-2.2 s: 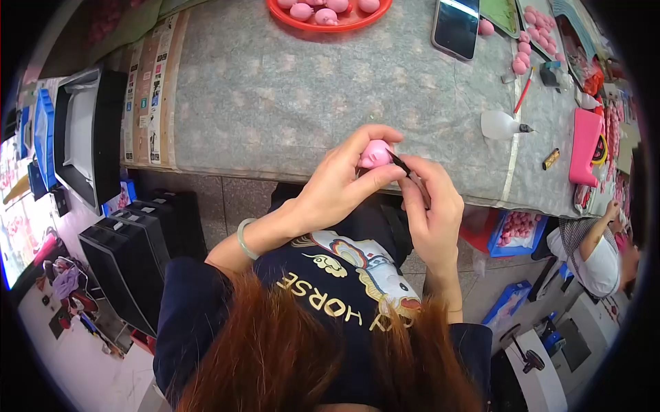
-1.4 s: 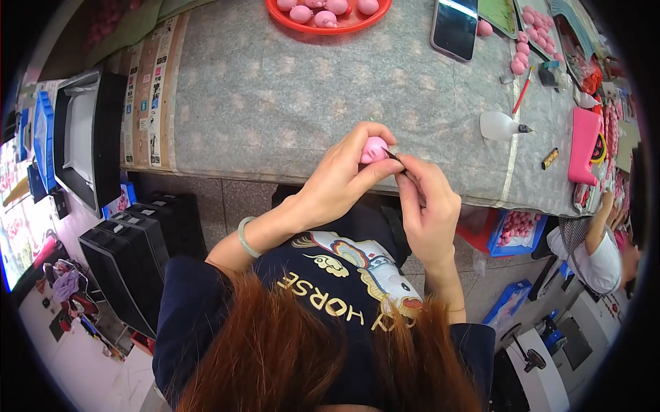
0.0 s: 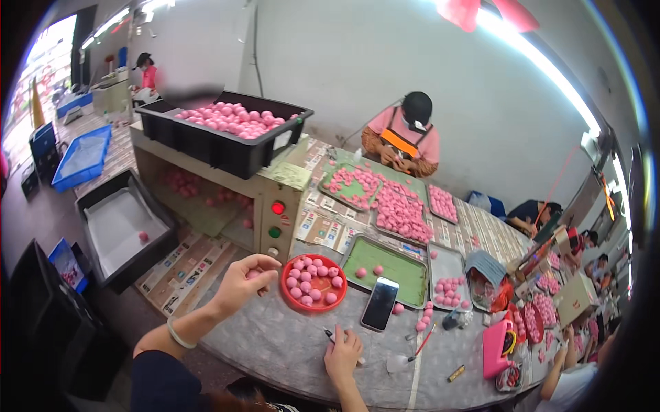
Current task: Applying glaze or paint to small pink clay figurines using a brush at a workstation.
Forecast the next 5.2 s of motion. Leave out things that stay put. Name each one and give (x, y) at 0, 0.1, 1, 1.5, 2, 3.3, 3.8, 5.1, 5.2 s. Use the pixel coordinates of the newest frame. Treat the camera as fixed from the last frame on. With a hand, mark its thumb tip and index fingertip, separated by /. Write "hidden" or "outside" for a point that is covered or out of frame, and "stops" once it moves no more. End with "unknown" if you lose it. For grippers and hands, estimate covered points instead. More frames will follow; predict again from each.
pink clay figurine: (254, 274) hidden hidden hidden hidden (220, 327) (269, 387) (307, 357) (308, 357)
pink utility knife: (341, 345) (335, 345) (338, 342) (338, 342) (338, 342) (338, 342) (338, 344) (322, 373) (322, 372)
left hand: (274, 273)/(277, 269) (255, 292)/(257, 289) (211, 332)/(209, 328) (208, 320)/(206, 317) (202, 316)/(206, 307) (227, 321)/(227, 319) (275, 391)/(274, 379) (309, 364)/(310, 349) (311, 365)/(312, 350)
right hand: (333, 343)/(337, 329) (319, 344)/(326, 330) (200, 139)/(198, 120) (201, 45)/(209, 31) outside (385, 221)/(380, 214) (336, 365)/(340, 355) (323, 368)/(321, 358) (323, 367)/(321, 356)

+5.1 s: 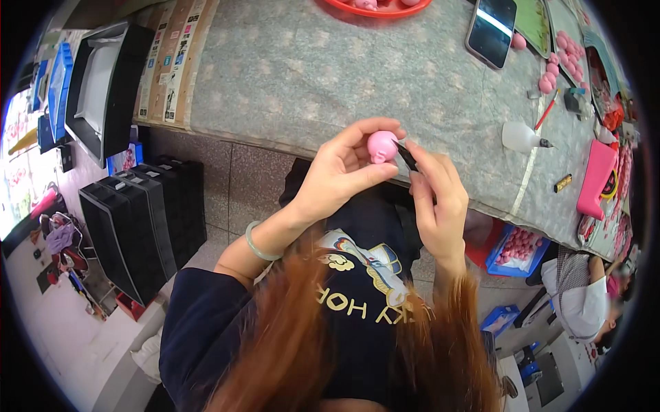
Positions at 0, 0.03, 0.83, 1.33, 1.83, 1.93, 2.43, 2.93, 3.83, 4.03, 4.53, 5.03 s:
pink clay figurine: (383, 146) (386, 146) (385, 137) (382, 140) (383, 139) (383, 137) (384, 141) (385, 141) (390, 131) (405, 138) (434, 137) (424, 141)
pink utility knife: (410, 163) (412, 161) (405, 157) (400, 158) (400, 156) (402, 154) (408, 159) (409, 160) (406, 153) (427, 100) (451, 101) (451, 101)
translucent squeeze bottle: (521, 137) (521, 137) (521, 137) (521, 137) (521, 137) (521, 137) (521, 137) (521, 137) (521, 137) (521, 137) (532, 108) (522, 97)
left hand: (388, 167)/(388, 121) (392, 169)/(394, 123) (399, 152)/(396, 122) (395, 153)/(394, 125) (398, 150)/(394, 123) (398, 152)/(394, 122) (394, 158)/(395, 121) (395, 157)/(397, 122) (399, 139)/(402, 119) (401, 119)/(408, 122) (443, 147)/(444, 122) (434, 157)/(437, 126)
right hand: (418, 173)/(415, 145) (419, 171)/(415, 143) (415, 165)/(410, 141) (411, 165)/(406, 142) (413, 164)/(408, 142) (415, 162)/(410, 140) (423, 170)/(413, 146) (424, 171)/(413, 148) (437, 157)/(431, 131) (467, 133)/(474, 107) (545, 118)/(557, 113) (552, 106)/(561, 107)

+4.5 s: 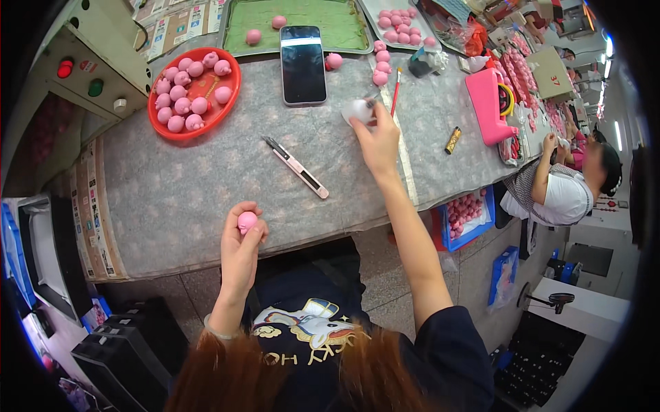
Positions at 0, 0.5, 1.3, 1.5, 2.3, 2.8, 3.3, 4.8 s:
pink clay figurine: (247, 221) (245, 227) (250, 225) (254, 224) (254, 223) (252, 225) (253, 222) (265, 218)
red-handled paintbrush: (396, 93) (396, 93) (396, 93) (396, 93) (396, 93) (396, 93) (396, 93) (395, 106)
small red sanding strip: hidden hidden (279, 218) (281, 214) (285, 212) (284, 214) (290, 195) (338, 152)
left hand: (257, 224)/(251, 205) (258, 233)/(250, 209) (258, 233)/(248, 213) (258, 232)/(251, 212) (260, 233)/(252, 212) (259, 233)/(251, 212) (260, 232)/(252, 211) (275, 229)/(265, 205)
right hand: (354, 122)/(366, 105) (368, 99)/(379, 90) (255, 212)/(255, 210) (254, 212)/(256, 208) (257, 217)/(259, 211) (258, 211)/(259, 206) (261, 200)/(264, 197) (388, 89)/(399, 82)

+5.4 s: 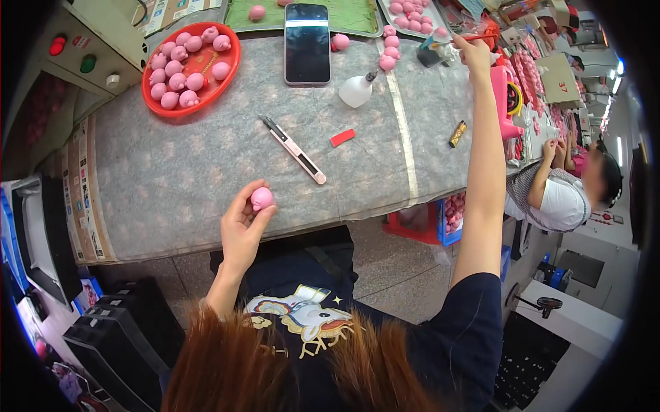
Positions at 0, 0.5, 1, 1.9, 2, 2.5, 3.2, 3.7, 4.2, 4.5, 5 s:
pink clay figurine: (262, 199) (257, 198) (253, 198) (254, 200) (251, 203) (252, 201) (251, 202) (241, 214) (232, 217) (235, 218) (237, 223)
red-handled paintbrush: (472, 39) (464, 41) (503, 64) (275, 214) (277, 208) (278, 203) (278, 214) (306, 183) (312, 191) (282, 219) (288, 217)
right hand: (454, 35)/(454, 43) (446, 38)/(447, 48) (497, 50)/(484, 45) (265, 202)/(267, 202) (261, 206)/(265, 203) (265, 203)/(266, 200) (266, 198)/(269, 194) (301, 175)/(294, 170) (302, 181)/(300, 182) (283, 208)/(279, 206) (291, 204)/(285, 205)

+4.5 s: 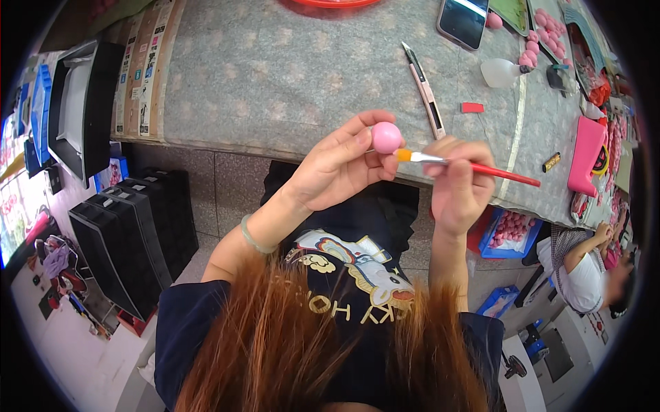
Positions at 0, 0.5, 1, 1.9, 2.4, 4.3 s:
pink clay figurine: (386, 137) (389, 144) (371, 137) (383, 142) (388, 141) hidden
red-handled paintbrush: (468, 166) (472, 168) (463, 178) (422, 180) (433, 177) hidden
left hand: (363, 134)/(390, 116) (379, 154)/(394, 124) (364, 133)/(383, 116) (356, 120)/(390, 129) (363, 123)/(405, 131) (141, 44)/(144, 35)
right hand: (461, 153)/(454, 149) (469, 153)/(460, 151) (444, 152)/(436, 130) (375, 161)/(410, 134) (384, 158)/(422, 139) unknown

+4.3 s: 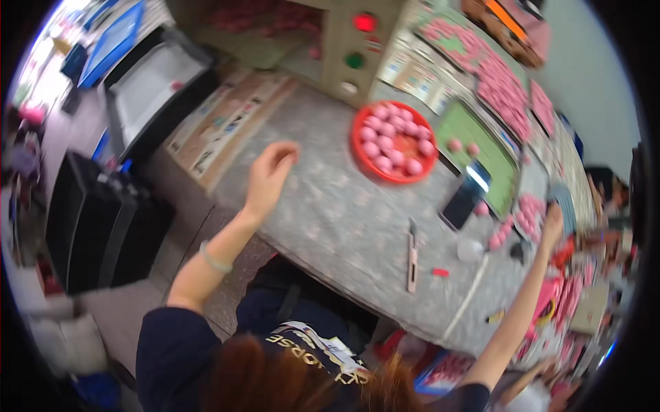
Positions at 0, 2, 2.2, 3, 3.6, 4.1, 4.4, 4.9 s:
pink utility knife: (412, 255) (402, 266) (389, 283) (381, 282) (379, 284) (380, 281) (381, 281) (387, 285)
left hand: (289, 157)/(293, 152) (377, 280)/(384, 259) (375, 280)/(382, 259) (374, 276)/(379, 257) (372, 279)/(377, 262) (374, 276)/(378, 259) (375, 275)/(377, 259) (379, 280)/(384, 262)
right hand: (552, 207)/(551, 205) (401, 271)/(406, 259) (389, 285)/(394, 268) (378, 288)/(381, 271) (375, 289)/(379, 272) (376, 287)/(382, 270) (376, 288)/(381, 271) (385, 287)/(387, 273)

